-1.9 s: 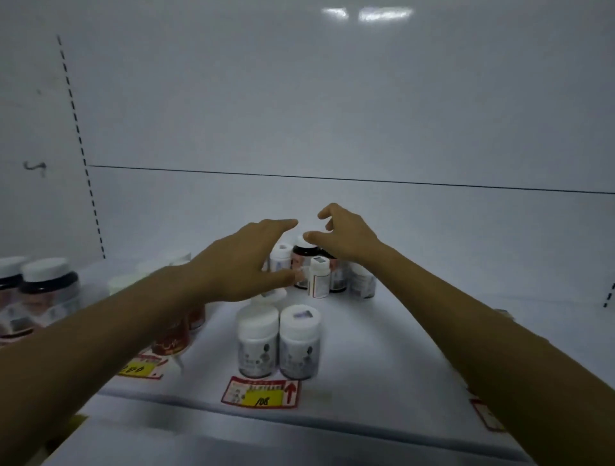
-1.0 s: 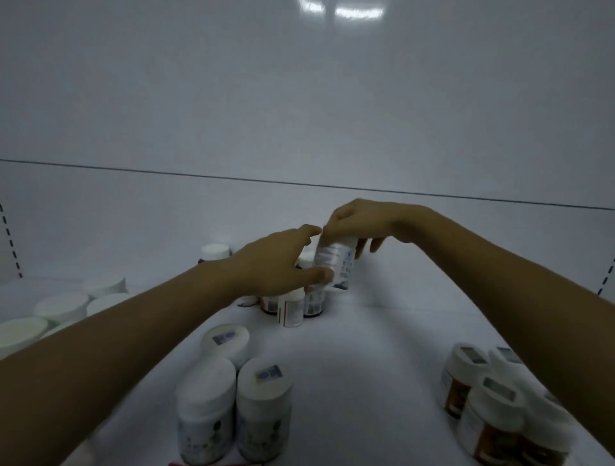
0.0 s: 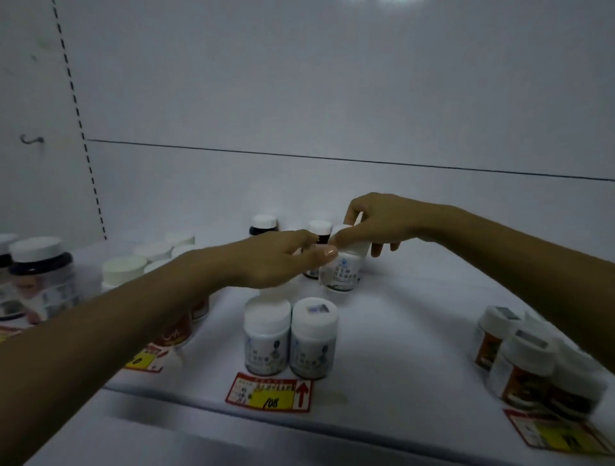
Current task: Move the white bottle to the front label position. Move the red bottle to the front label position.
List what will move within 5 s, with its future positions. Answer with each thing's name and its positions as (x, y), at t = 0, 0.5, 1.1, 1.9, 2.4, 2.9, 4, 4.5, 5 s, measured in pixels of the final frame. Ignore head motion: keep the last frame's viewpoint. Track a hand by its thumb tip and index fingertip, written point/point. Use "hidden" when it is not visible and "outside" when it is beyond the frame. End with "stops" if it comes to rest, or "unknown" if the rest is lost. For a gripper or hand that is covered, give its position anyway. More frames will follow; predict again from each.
white bottle with pale label: (344, 261) (315, 291) (320, 295) stops
small white bottle with orange label: hidden hidden hidden (327, 225) (233, 171) (182, 281) hidden (611, 257) (484, 289)
left hand: (337, 246)/(330, 243) (305, 337)/(309, 290) (312, 258)/(316, 228) (327, 235)/(320, 200) (257, 203)/(258, 154) (168, 333)/(173, 257) unknown
right hand: (329, 238)/(346, 234) (295, 287)/(319, 282) (325, 249)/(341, 242) (324, 201)/(340, 196) (251, 112)/(256, 108) (249, 224)/(231, 199) outside (614, 226)/(596, 207) (468, 272)/(471, 261)

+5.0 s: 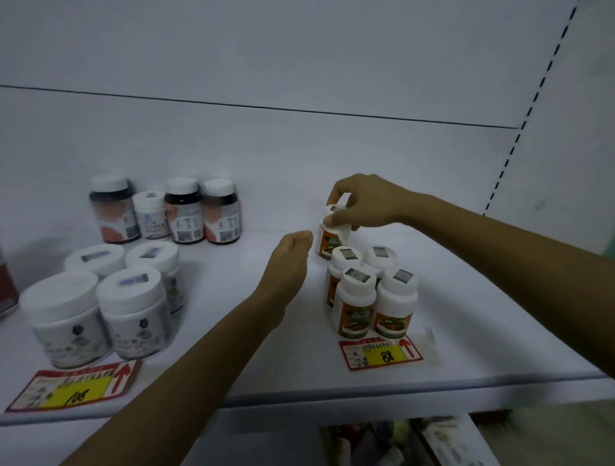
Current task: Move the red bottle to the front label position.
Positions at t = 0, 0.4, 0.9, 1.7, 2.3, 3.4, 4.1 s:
small white bottle with orange label: (334, 233) (330, 252) (337, 247) (346, 242) hidden hidden hidden
dark bottle with pink-red label: (221, 211) (221, 211) (221, 211) (221, 211) (216, 213) outside outside
left hand: (306, 232)/(304, 230) (307, 234)/(315, 238) (311, 239)/(311, 245) (260, 228)/(240, 194) (157, 192)/(162, 165) outside outside
right hand: (320, 218)/(328, 207) (325, 228)/(327, 229) (329, 231)/(329, 233) (267, 203)/(259, 187) (197, 192)/(221, 176) outside outside

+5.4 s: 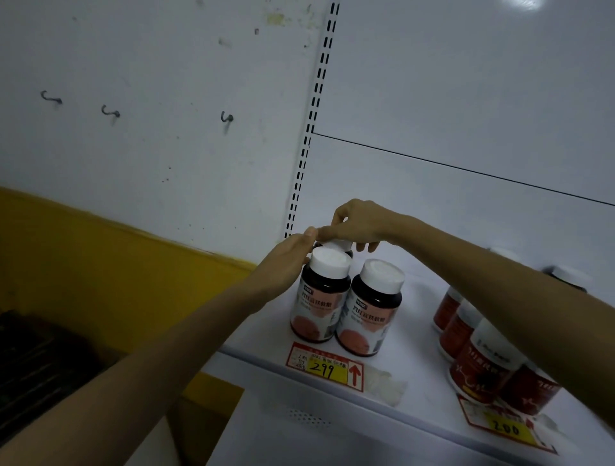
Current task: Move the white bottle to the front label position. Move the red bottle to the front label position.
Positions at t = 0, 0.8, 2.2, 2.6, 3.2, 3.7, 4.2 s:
dark bottle with pink-red label: (335, 246) hidden (353, 248) stops
dark bottle with pink-red label: (557, 298) (557, 298) outside (592, 210) (422, 249) (388, 266) (379, 258)
left hand: (313, 224)/(324, 230) (483, 180)/(467, 174) outside/(614, 228) outside/(581, 176) (406, 222)/(373, 207) (402, 268)/(368, 224) (401, 269)/(369, 226)
right hand: (312, 231)/(334, 235) (453, 211)/(460, 207) outside outside/(609, 160) (420, 221)/(410, 195) (371, 254)/(371, 233) (360, 246)/(369, 239)

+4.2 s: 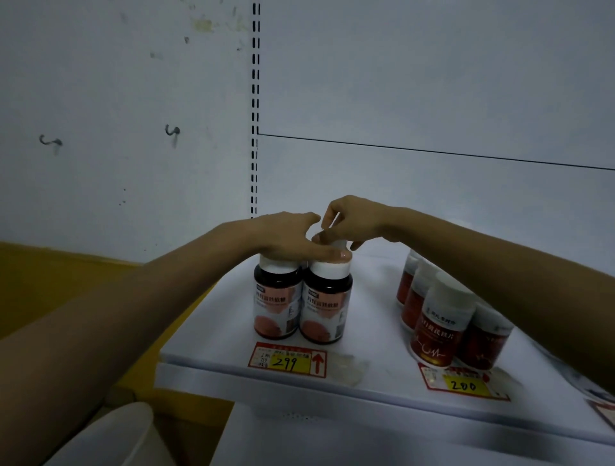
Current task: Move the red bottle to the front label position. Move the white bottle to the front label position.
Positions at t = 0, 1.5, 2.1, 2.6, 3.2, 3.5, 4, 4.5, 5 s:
white bottle with pale label: hidden (482, 259) (496, 264) (530, 277) (541, 282) (546, 285) stops
dark bottle with pink-red label: (460, 247) (460, 247) (460, 247) (460, 247) (460, 247) (455, 249) (447, 251) (451, 179) (350, 155)
left hand: (347, 253)/(320, 217) (537, 244)/(506, 223) (563, 259)/(534, 237) (580, 285)/(555, 262) (575, 293)/(544, 258) (571, 272)/(545, 235) (531, 245)/(506, 209) (462, 177)/(427, 138) (359, 158)/(346, 136)
right hand: (312, 238)/(322, 230) (483, 252)/(471, 232) (497, 259)/(501, 245) (533, 274)/(508, 250) (566, 288)/(520, 270) (523, 251)/(515, 247) (445, 235)/(437, 217) (452, 146)/(453, 123) (347, 123)/(360, 106)

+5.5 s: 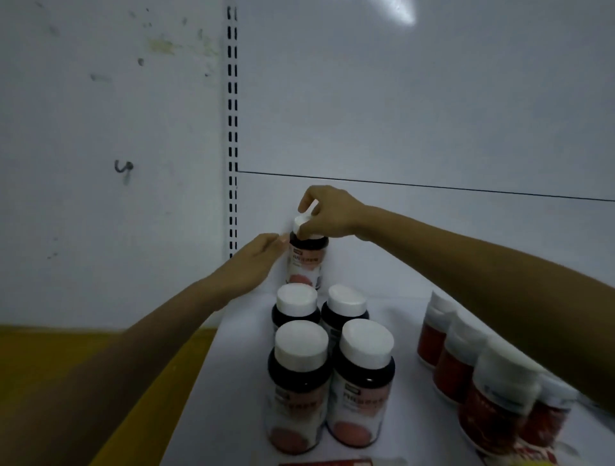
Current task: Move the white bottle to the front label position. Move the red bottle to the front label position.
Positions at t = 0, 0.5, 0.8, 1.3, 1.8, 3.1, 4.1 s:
dark bottle with pink-red label: (307, 255) (282, 282) (284, 281) (281, 283) (281, 283) (296, 277) (296, 277)
left hand: (286, 233)/(286, 234) (262, 274)/(276, 283) (261, 291)/(271, 290) (263, 285)/(274, 294) (281, 298)/(273, 269) (225, 279)/(252, 273) (365, 216)/(330, 169)
right hand: (297, 232)/(299, 208) (274, 276)/(278, 261) (283, 279)/(278, 263) (279, 276)/(280, 264) (278, 275)/(283, 260) (391, 303)/(351, 302) (427, 258)/(416, 226)

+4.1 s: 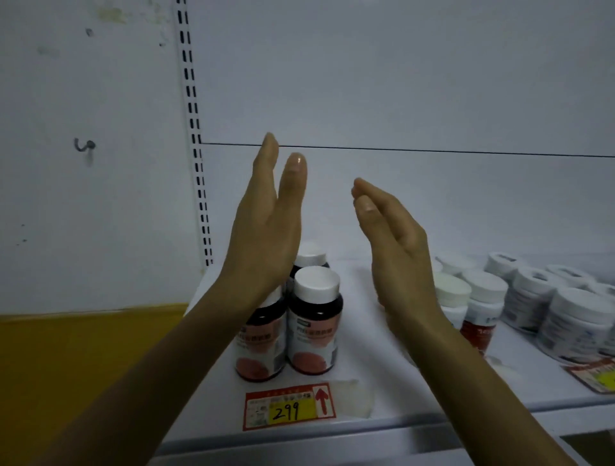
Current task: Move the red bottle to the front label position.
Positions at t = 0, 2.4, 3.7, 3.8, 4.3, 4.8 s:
left hand: (295, 159)/(273, 125) outside/(567, 253) outside/(584, 260) outside outside outside
right hand: (362, 200)/(355, 174) outside outside outside outside outside

